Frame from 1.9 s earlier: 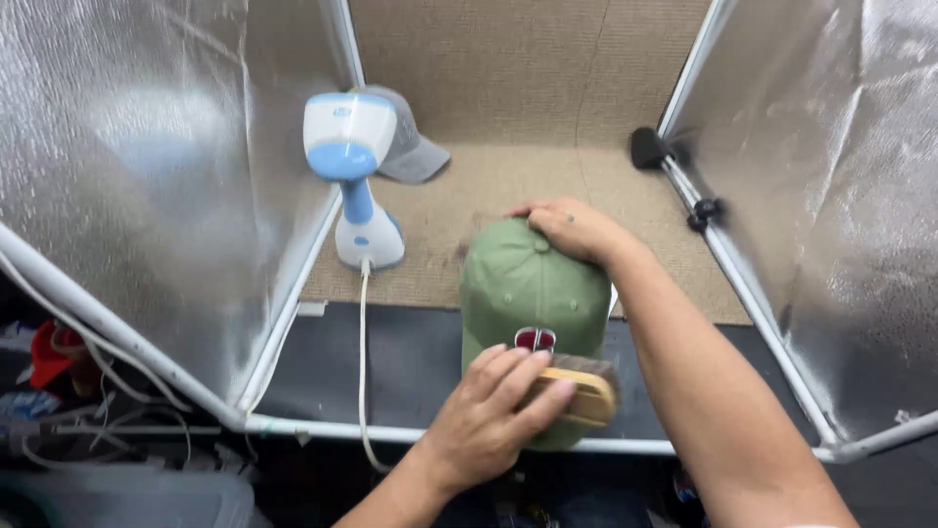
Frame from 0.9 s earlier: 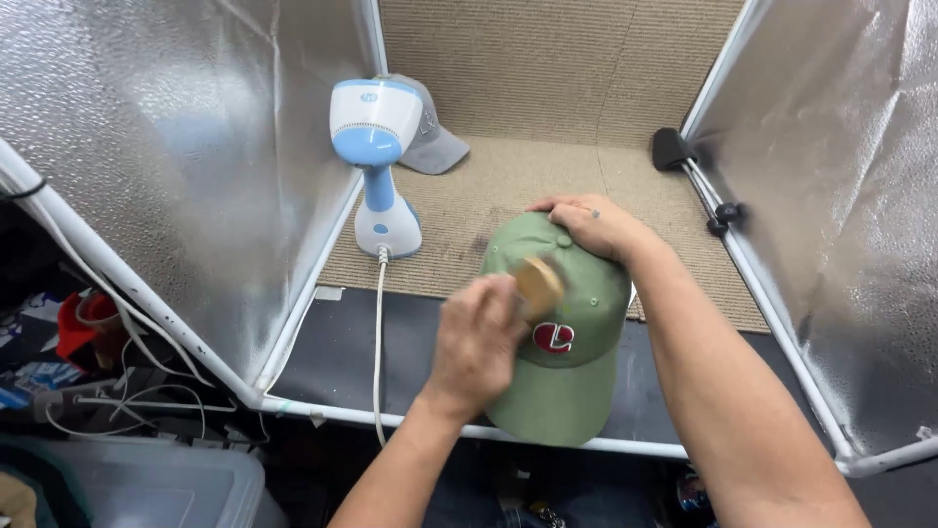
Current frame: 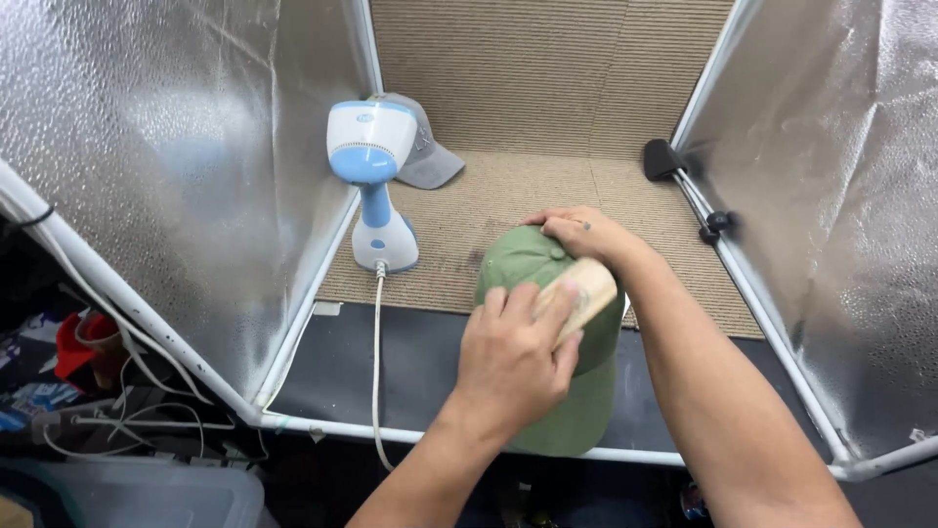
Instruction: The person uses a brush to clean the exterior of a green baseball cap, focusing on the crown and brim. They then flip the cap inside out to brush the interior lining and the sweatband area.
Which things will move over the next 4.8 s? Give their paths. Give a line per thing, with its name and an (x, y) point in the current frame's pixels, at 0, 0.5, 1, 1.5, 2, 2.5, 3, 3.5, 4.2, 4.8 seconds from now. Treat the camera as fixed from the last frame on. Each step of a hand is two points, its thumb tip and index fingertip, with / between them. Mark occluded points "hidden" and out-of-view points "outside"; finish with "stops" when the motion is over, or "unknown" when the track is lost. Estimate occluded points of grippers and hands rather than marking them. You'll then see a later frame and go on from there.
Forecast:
wooden bristle brush: (573, 301) (520, 286) (468, 289) (544, 251) (518, 256) (509, 244) (520, 242) (541, 257) (514, 226) (568, 216)
green baseball cap: (548, 329) (553, 338) (552, 344) (556, 337) (553, 336) (550, 345) (549, 339) (549, 350) (548, 336) (546, 330)
left hand: (569, 332)/(559, 286) (526, 331)/(506, 287) (475, 306)/(457, 283) (550, 281)/(534, 252) (510, 286)/(494, 256) (511, 267)/(496, 248) (515, 260)/(501, 242) (561, 268)/(542, 237) (608, 336)/(608, 305) (608, 334)/(608, 305)
right hand: (539, 236)/(520, 232) (544, 236)/(519, 235) (537, 236)/(519, 232) (538, 229)/(523, 227) (539, 226)/(523, 228) (542, 228)/(530, 230) (559, 210)/(555, 220) (558, 236)/(552, 211) (512, 235)/(518, 224) (566, 222)/(566, 219)

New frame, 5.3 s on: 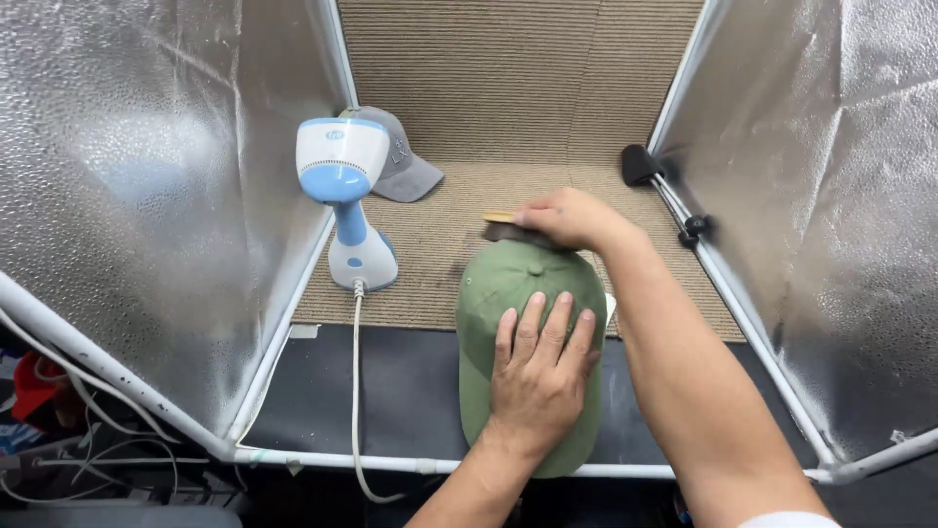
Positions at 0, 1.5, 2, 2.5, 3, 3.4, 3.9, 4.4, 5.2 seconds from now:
wooden bristle brush: (520, 229) (576, 267) (626, 275) (615, 308) (556, 267) (556, 242) (594, 258) (594, 296) (653, 344)
left hand: (592, 349)/(588, 318) (494, 238)/(500, 236) (493, 232)/(497, 230) (491, 238)/(495, 234) (494, 237)/(497, 235) (498, 247)/(504, 243) (497, 236)/(492, 234) (537, 244)/(529, 243) (531, 248)/(537, 241)
right hand: (513, 227)/(520, 233) (601, 289)/(599, 260) (626, 286)/(634, 261) (631, 304)/(636, 279) (574, 277)/(569, 254) (572, 244)/(568, 226) (603, 264)/(600, 245) (611, 323)/(618, 281) (652, 377)/(665, 333)

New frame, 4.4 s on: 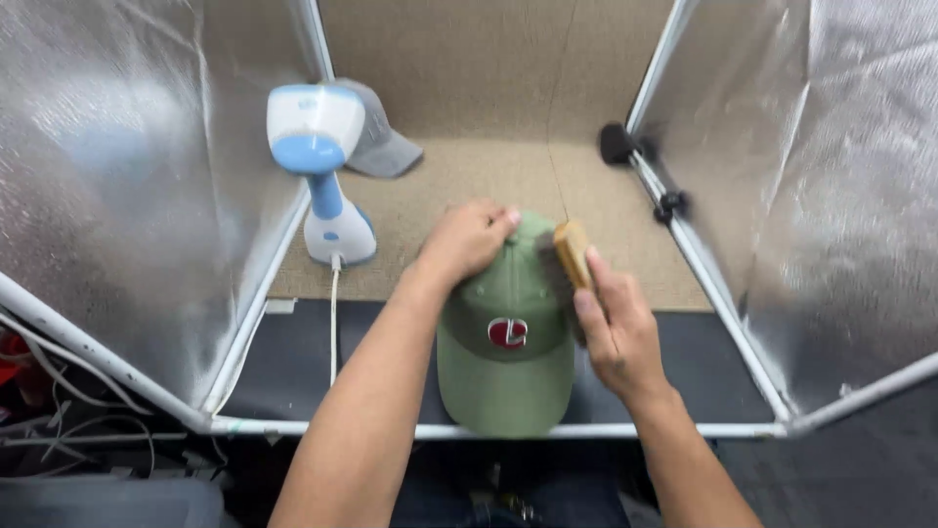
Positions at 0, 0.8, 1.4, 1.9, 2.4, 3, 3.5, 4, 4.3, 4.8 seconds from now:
wooden bristle brush: (570, 271) (626, 318) (544, 366) (509, 313) (593, 311) (591, 304) (574, 395) (462, 360) (450, 419) (529, 428)
left hand: (515, 219)/(508, 220) (509, 224)/(516, 218) (509, 222)/(514, 224) (511, 221)/(513, 225) (508, 219)/(511, 217) (479, 220)/(494, 211) (484, 214)/(486, 211) (473, 429)/(468, 392) (477, 434)/(473, 400) (475, 429)/(473, 409)
right hand: (587, 296)/(594, 256) (625, 349)/(638, 306) (569, 381)/(573, 340) (527, 347)/(546, 300) (612, 312)/(609, 300) (587, 250)/(586, 247) (581, 434)/(597, 393) (470, 399)/(467, 367) (466, 455)/(455, 416) (559, 455)/(557, 409)

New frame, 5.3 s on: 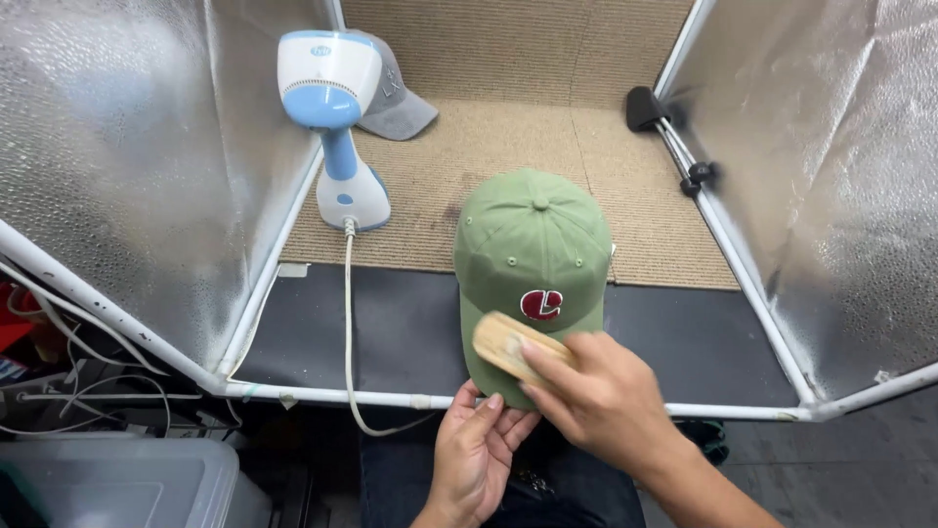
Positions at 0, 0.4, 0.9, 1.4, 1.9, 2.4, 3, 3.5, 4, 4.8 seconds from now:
wooden bristle brush: (520, 351) (492, 387) (570, 361) (658, 313) (452, 333) (620, 331) (564, 322) (490, 328) (562, 201) (571, 306)
right hand: (527, 383)/(525, 349) (509, 422)/(498, 381) (592, 403)/(589, 355) (661, 357)/(668, 318) (457, 359)/(458, 329) (632, 364)/(650, 307) (598, 352)/(603, 300) (508, 339)/(488, 318) (571, 235)/(579, 199) (584, 343)/(595, 301)

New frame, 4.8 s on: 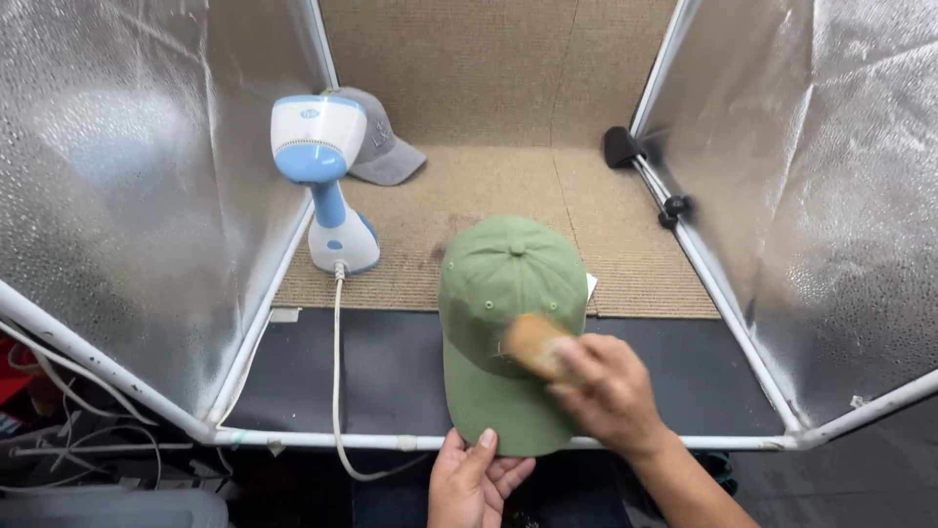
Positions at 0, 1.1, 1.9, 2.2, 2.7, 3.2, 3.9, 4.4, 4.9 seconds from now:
wooden bristle brush: (544, 349) (619, 289) (516, 228) (589, 269) (497, 182) (397, 204) (540, 226) (501, 236) (459, 264)
right hand: (558, 385)/(566, 345) (631, 294)/(632, 269) (537, 240)/(532, 222) (568, 245)/(586, 248) (523, 304)/(531, 254) (516, 329)/(536, 279) stops

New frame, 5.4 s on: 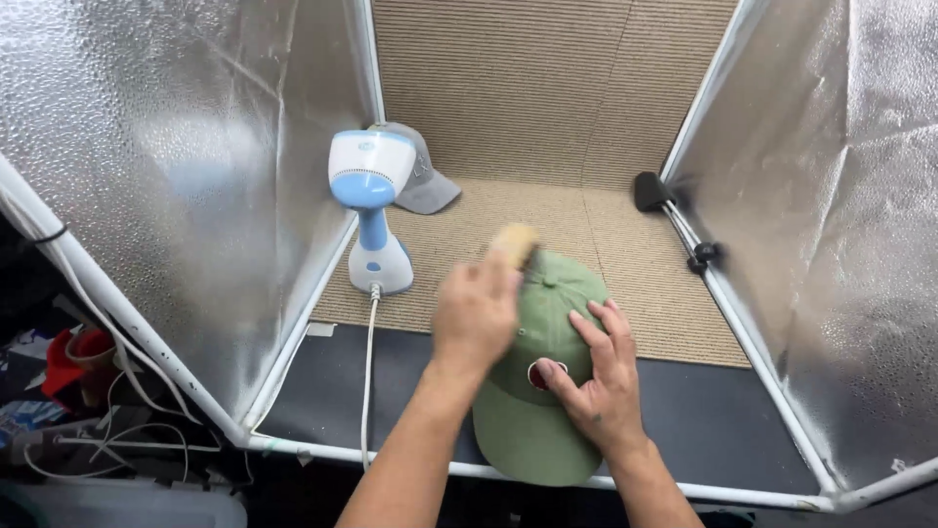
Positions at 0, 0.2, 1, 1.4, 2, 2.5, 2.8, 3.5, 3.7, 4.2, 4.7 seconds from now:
wooden bristle brush: (509, 257) (457, 318) (493, 263) (542, 250) (499, 262) (479, 305) (513, 343) (625, 324) (646, 329) (664, 332) hidden
green baseball cap: (541, 365) (538, 358) (542, 364) (543, 366) (541, 362) (545, 369) (540, 352) (539, 358) (542, 366) (542, 365) (546, 268)
left hand: (513, 285)/(497, 262) (457, 320)/(447, 325) (510, 252)/(500, 260) (544, 246)/(537, 239) (527, 253)/(509, 257) (473, 317)/(465, 294) (515, 382)/(514, 351) (491, 396)/(475, 374) (488, 385)/(467, 365) (476, 323)/(455, 320) (502, 217)/(481, 240)
right hand: (544, 366)/(574, 319) (528, 373)/(572, 318) (527, 374)/(568, 320) (528, 375)/(568, 322) (523, 372)/(569, 320) (524, 377)/(570, 321) (534, 406)/(550, 327) (628, 315)/(624, 326) (666, 321)/(658, 345) (685, 315)/(688, 330) (595, 223)/(589, 235)

